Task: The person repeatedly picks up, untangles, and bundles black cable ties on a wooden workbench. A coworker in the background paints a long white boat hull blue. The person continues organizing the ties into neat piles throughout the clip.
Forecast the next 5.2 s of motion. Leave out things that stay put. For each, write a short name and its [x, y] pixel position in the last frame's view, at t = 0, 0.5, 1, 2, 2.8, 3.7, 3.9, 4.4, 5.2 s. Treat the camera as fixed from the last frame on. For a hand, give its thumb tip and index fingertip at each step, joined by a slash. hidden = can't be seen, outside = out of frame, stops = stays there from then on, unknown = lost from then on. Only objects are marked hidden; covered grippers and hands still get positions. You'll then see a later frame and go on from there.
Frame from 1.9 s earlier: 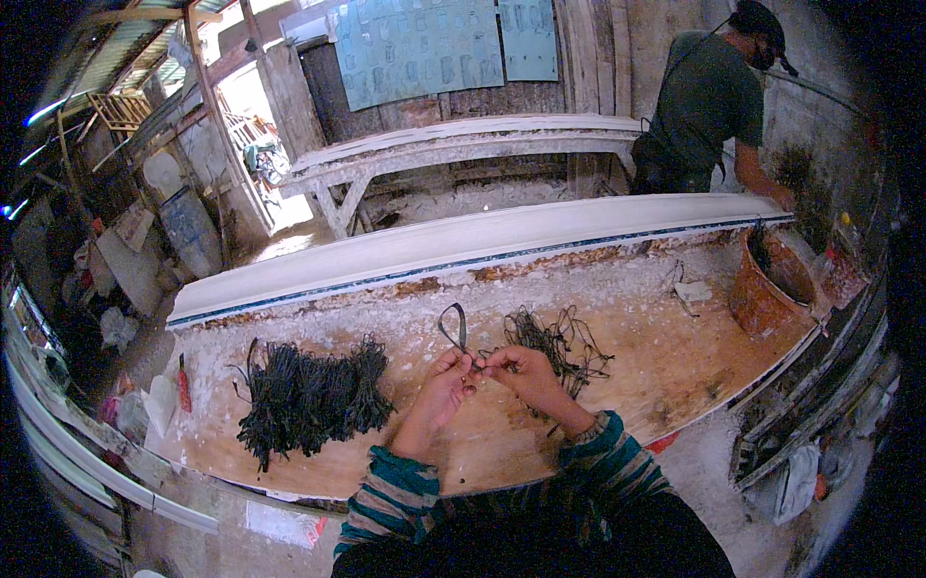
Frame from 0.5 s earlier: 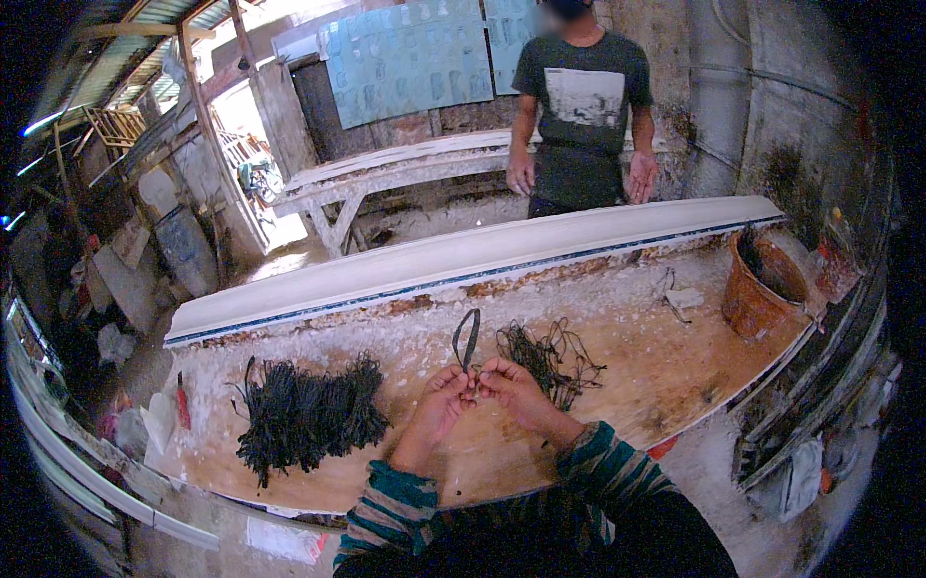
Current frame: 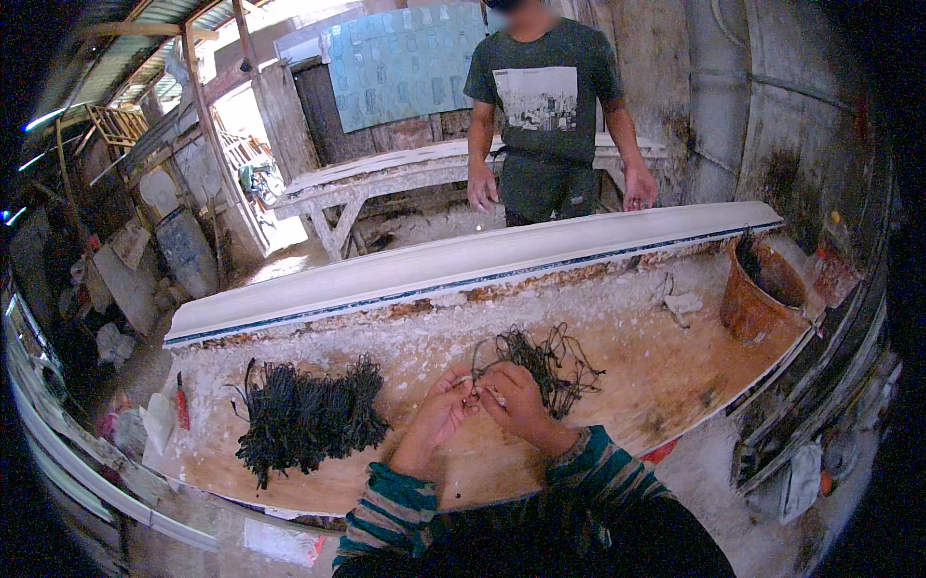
black looped tie: [479, 364] [473, 374] [476, 381] [480, 377] [484, 384] [488, 392] [485, 387] [486, 379] [481, 380]
left hand: [465, 383]/[467, 370] [467, 384]/[473, 373] [470, 384]/[475, 370] [475, 387]/[473, 380] [476, 389]/[465, 374] [481, 397]/[480, 384] [479, 392]/[476, 379] stops

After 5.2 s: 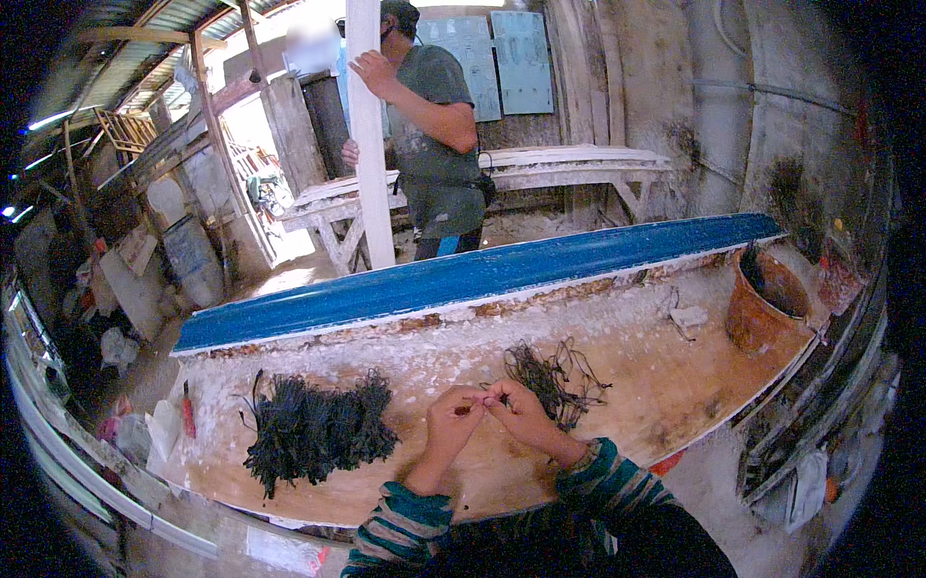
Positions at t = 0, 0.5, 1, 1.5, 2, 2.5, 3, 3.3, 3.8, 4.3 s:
right hand: [486, 401]/[489, 398] [490, 398]/[490, 401] [495, 395]/[488, 393] [492, 396]/[489, 395] [488, 404]/[486, 394] [489, 402]/[487, 395] [500, 389]/[498, 384] [496, 387]/[498, 383] [487, 407]/[493, 402] [504, 383]/[510, 382]

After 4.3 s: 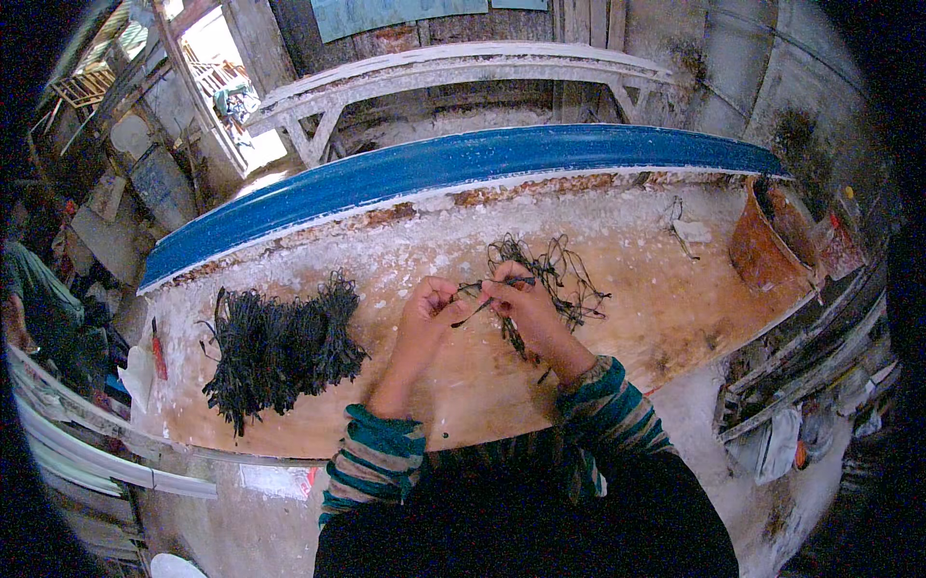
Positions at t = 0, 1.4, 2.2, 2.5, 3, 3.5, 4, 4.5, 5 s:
black looped tie: [473, 295] [479, 268] [455, 282] [501, 277] [447, 277] [446, 298] [512, 288] [452, 274] [448, 295]
left hand: [462, 304]/[452, 292] [466, 283]/[456, 284] [443, 281]/[444, 280] [500, 325]/[500, 322] [423, 270]/[417, 271] [432, 274]/[429, 272] [509, 326]/[504, 326] [418, 264]/[412, 264] [434, 270]/[431, 269]
right hand: [488, 285]/[495, 284] [514, 251]/[510, 243] [473, 293]/[475, 288] [503, 255]/[508, 250] [475, 294]/[476, 285] [457, 327]/[459, 317] [514, 246]/[513, 241] [480, 292]/[474, 280] [459, 329]/[462, 319]

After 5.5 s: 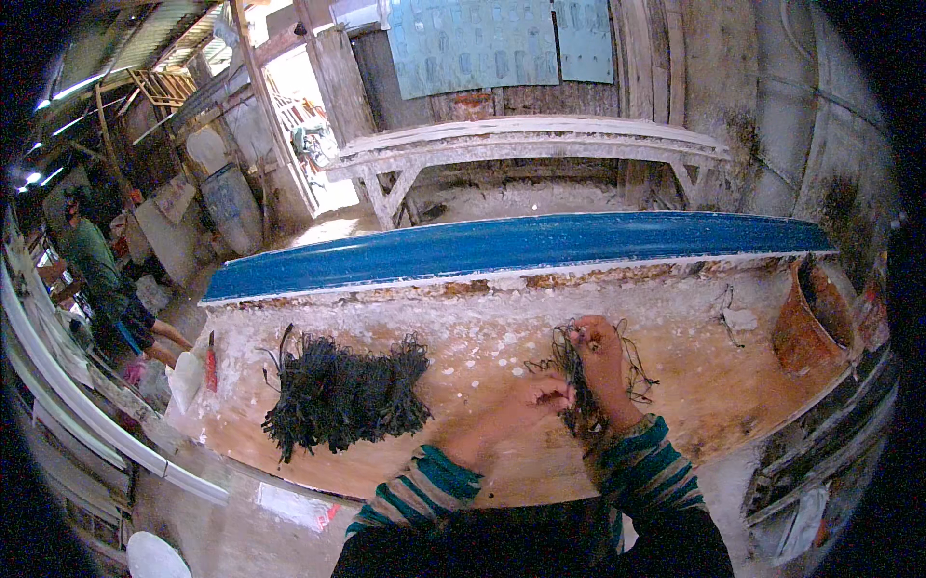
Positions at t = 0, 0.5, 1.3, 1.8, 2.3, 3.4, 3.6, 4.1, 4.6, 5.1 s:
black looped tie: [570, 367] [534, 350] [538, 354] [566, 371] [520, 349] [528, 354] [546, 356] [567, 368] [553, 352] [503, 362]
left hand: [568, 408]/[566, 405] [513, 356]/[507, 356] [530, 371]/[526, 369] [565, 413]/[561, 413] [492, 342]/[492, 340] [517, 358]/[516, 354] [534, 371]/[536, 369] [566, 406]/[565, 401] [536, 374]/[533, 378] [488, 341]/[482, 343]
right hand: [573, 335]/[578, 338] [561, 344]/[562, 339] [552, 355]/[559, 354] [566, 337]/[566, 335] [546, 363]/[550, 355] [535, 372]/[543, 368] [556, 349]/[561, 347] [564, 338]/[566, 318] [570, 334]/[573, 329] [518, 387]/[526, 378]

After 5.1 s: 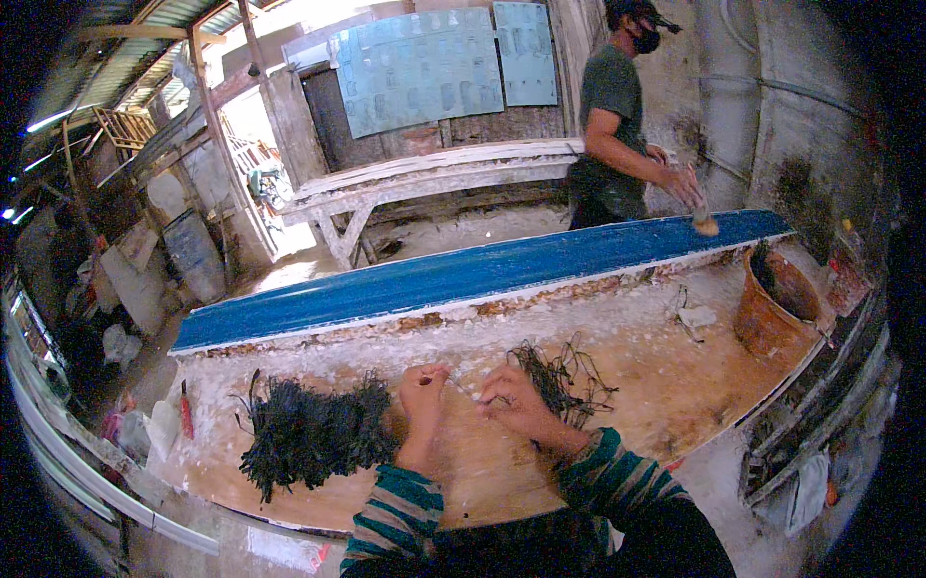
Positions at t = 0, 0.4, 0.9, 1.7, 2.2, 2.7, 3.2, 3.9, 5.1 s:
black looped tie: [462, 389] [459, 397] [467, 389] [455, 400] [465, 376] [442, 395] [501, 415] [763, 252] hidden
left hand: [445, 370]/[440, 373] [451, 376]/[443, 380] [450, 374]/[446, 374] [442, 372]/[439, 368] [442, 375]/[440, 378] [419, 365]/[420, 369] [476, 388]/[475, 388] [487, 400]/[489, 383] [485, 409]/[487, 397]
right hand: [478, 410]/[485, 402] [474, 430]/[471, 424] [481, 411]/[485, 409] [463, 426]/[469, 421] [493, 380]/[497, 381] [472, 418]/[474, 414] [523, 445]/[527, 444] [743, 272]/[743, 269] [778, 251]/[782, 245]

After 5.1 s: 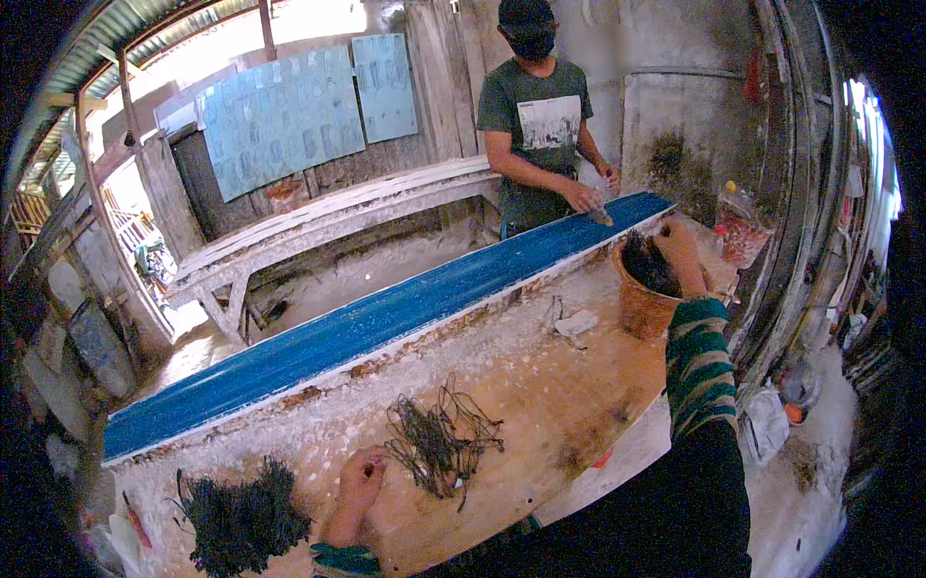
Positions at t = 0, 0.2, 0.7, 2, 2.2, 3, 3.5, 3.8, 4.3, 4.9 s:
bundle of black ties: [647, 260] [600, 255] [383, 434] [351, 426] [354, 427] [320, 432] [328, 440] [338, 441] [387, 458] [367, 442]
smaller bundle of black ties: hidden hidden hidden [371, 485] [371, 485] [371, 485] [373, 478] [381, 419] [383, 410] [379, 457]
left hand: [382, 463]/[381, 452] [395, 464]/[391, 451] [395, 459]/[382, 433] [365, 450]/[333, 416] [365, 450]/[335, 418] [335, 440]/[321, 428] [328, 435]/[328, 429] [332, 434]/[335, 433] [348, 445]/[331, 426] [365, 446]/[358, 432]
right hand: [654, 236]/[657, 229] [627, 235]/[625, 228] [374, 409]/[372, 396] [365, 456]/[362, 444] [365, 457]/[365, 448] [399, 418]/[406, 421] [372, 479]/[362, 446] [390, 412]/[397, 388] [398, 392]/[411, 398] [370, 441]/[375, 437]

